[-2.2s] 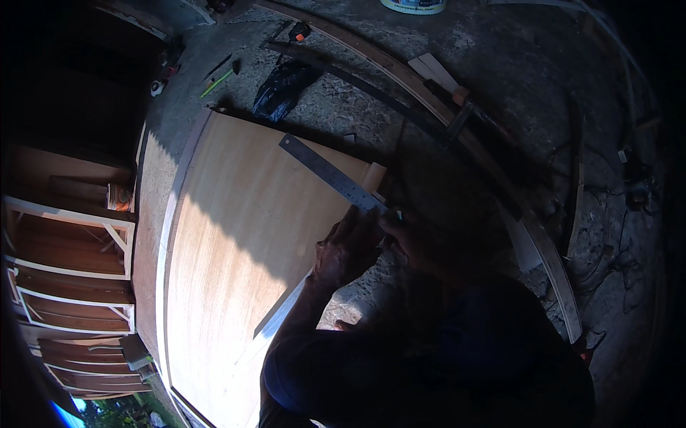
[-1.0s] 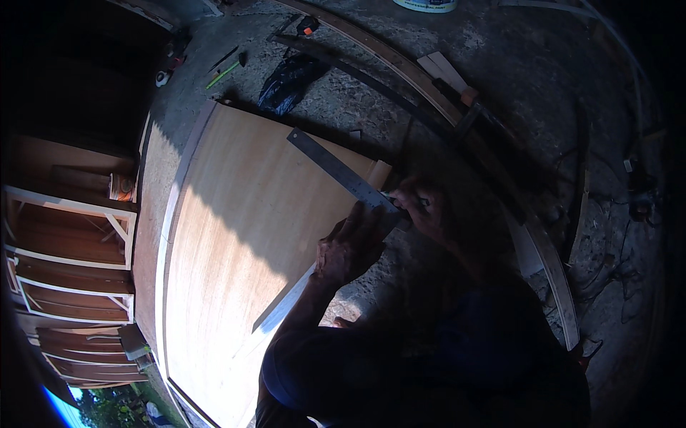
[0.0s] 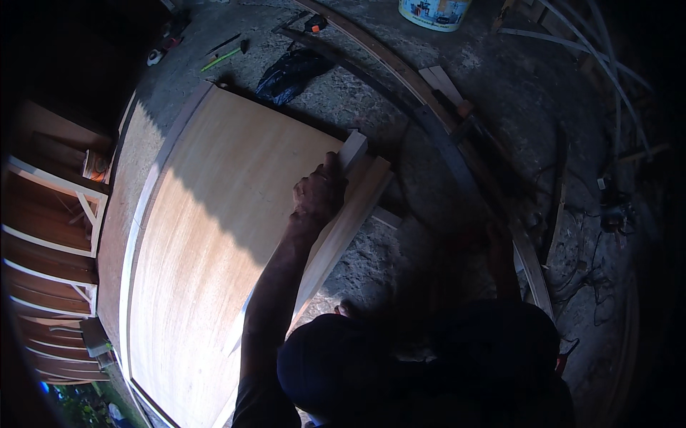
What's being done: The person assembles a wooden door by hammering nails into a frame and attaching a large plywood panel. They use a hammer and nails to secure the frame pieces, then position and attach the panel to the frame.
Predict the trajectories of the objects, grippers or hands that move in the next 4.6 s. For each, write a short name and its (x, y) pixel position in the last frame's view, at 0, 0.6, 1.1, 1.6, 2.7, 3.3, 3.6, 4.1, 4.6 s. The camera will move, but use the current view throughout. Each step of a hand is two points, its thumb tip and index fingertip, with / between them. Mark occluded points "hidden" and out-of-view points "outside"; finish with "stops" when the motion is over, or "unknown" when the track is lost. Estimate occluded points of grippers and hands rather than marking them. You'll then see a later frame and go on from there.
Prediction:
steel try square with red handle: (456, 166) (545, 193) (544, 170) (538, 168) stops
hand saw: (474, 134) (474, 134) (474, 134) (474, 134) (475, 153) (511, 177) (505, 133) (455, 168) (447, 163)
pale wooden strip: (287, 241) (327, 226) (325, 217) (319, 219) (319, 228) (314, 201) (297, 203) (290, 197) (303, 213)
long metal bar clamp: (394, 98) (394, 98) (394, 98) (400, 98) (397, 62) stops
left hand: (347, 187)/(334, 164) (369, 191)/(350, 167) (374, 201)/(349, 168) (366, 198)/(339, 173) (368, 205)/(342, 182) (359, 182)/(332, 167) (342, 185)/(318, 170) (329, 183)/(306, 171) (351, 185)/(321, 167)
right hand: (489, 222)/(483, 217) (553, 222)/(545, 222) (551, 192)/(553, 190) (478, 196)/(469, 178) (513, 231)/(522, 210) (526, 230)/(528, 208) (504, 205)/(510, 176) (454, 217)/(449, 195) (463, 226)/(457, 204)

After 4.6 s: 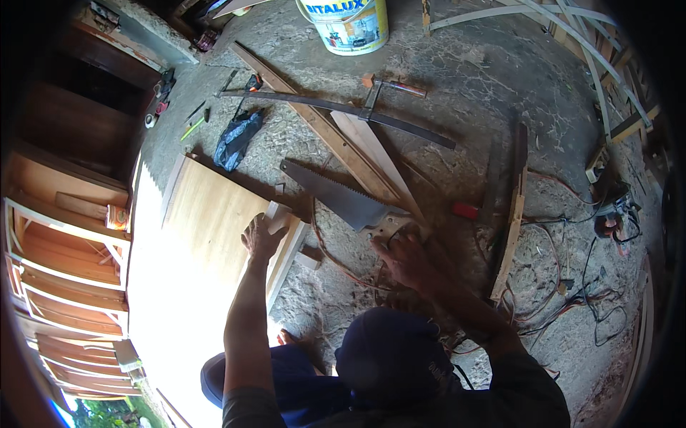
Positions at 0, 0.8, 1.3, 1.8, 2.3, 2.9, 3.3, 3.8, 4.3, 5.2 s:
hand saw: (352, 205) (345, 188) (311, 217) (312, 225) (311, 227) (334, 236) (301, 225) (258, 205) (304, 231) (327, 236)
pale wooden strip: (255, 257) (256, 268) (245, 286) (252, 288) (250, 287) (248, 287) (248, 287) (249, 286) (251, 287) (251, 292)
small wooden block: (308, 260) (318, 247) (307, 254) stops
left hand: (287, 232)/(263, 219) (348, 250)/(335, 246) (276, 222)/(257, 218) (288, 209)/(277, 209) (286, 211)/(275, 199) (283, 212)/(276, 203) (284, 211)/(277, 203) (291, 211)/(275, 213) (295, 212)/(282, 219) (294, 218)/(281, 224)
right hand: (388, 262)/(375, 242) (393, 254)/(386, 231) (375, 283)/(363, 253) (374, 280)/(371, 249) (378, 275)/(380, 245) (403, 279)/(396, 261) (364, 267)/(349, 249) (309, 239)/(303, 214) (330, 245)/(319, 222) (398, 289)/(391, 268)

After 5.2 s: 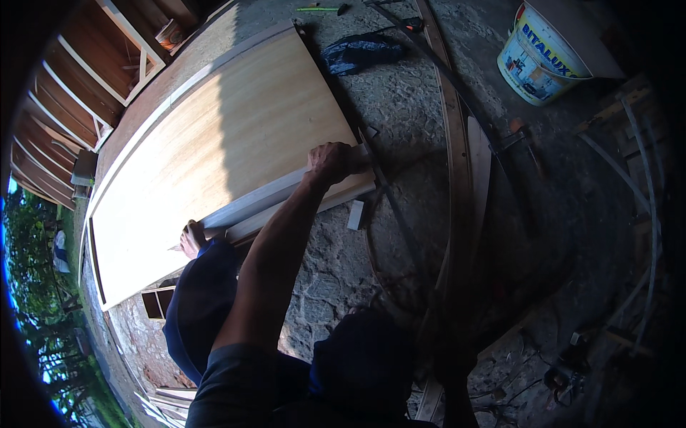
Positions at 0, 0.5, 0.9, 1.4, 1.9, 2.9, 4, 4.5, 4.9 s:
hand saw: (399, 219) (385, 151) (414, 226) (409, 216) (409, 216) (402, 214) (412, 201) (420, 229) (417, 226)
pale wooden strip: (260, 197) (265, 192) (268, 193) (268, 194) (268, 195) (264, 197) (273, 196) stops
left hand: (369, 170)/(347, 163) (381, 168)/(362, 159) (376, 170)/(357, 160) (378, 168)/(357, 159) (377, 169)/(357, 162) (371, 169)/(351, 161) (385, 171)/(369, 159) (388, 176)/(372, 157) (382, 176)/(367, 159)
right hand: (419, 314)/(429, 292) (404, 218)/(417, 192) (425, 295)/(435, 269) (423, 281)/(435, 257) (422, 282)/(431, 258) (419, 291)/(423, 270) (429, 260)/(435, 239) (433, 292)/(446, 268) (433, 307)/(443, 282)

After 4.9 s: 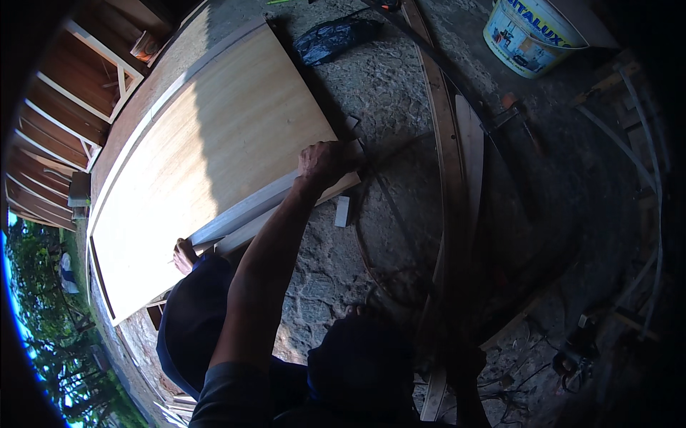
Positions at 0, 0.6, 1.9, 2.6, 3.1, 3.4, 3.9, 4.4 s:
hand saw: (399, 219) (402, 219) (392, 218) (390, 221) (390, 220) (366, 174) (363, 173) (371, 180)
left hand: (359, 168)/(341, 152) (365, 165)/(348, 154) (355, 173)/(334, 164) (358, 172)/(335, 164) (353, 170)/(334, 164) (353, 168)/(334, 161) (348, 170)/(329, 163) (356, 168)/(332, 159)
right hand: (424, 303)/(432, 276) (430, 317)/(436, 297) (398, 263)/(408, 230) (417, 310)/(426, 283) (420, 313)/(427, 287) (390, 242)/(393, 212) (389, 243)/(398, 213) (393, 246)/(402, 214)

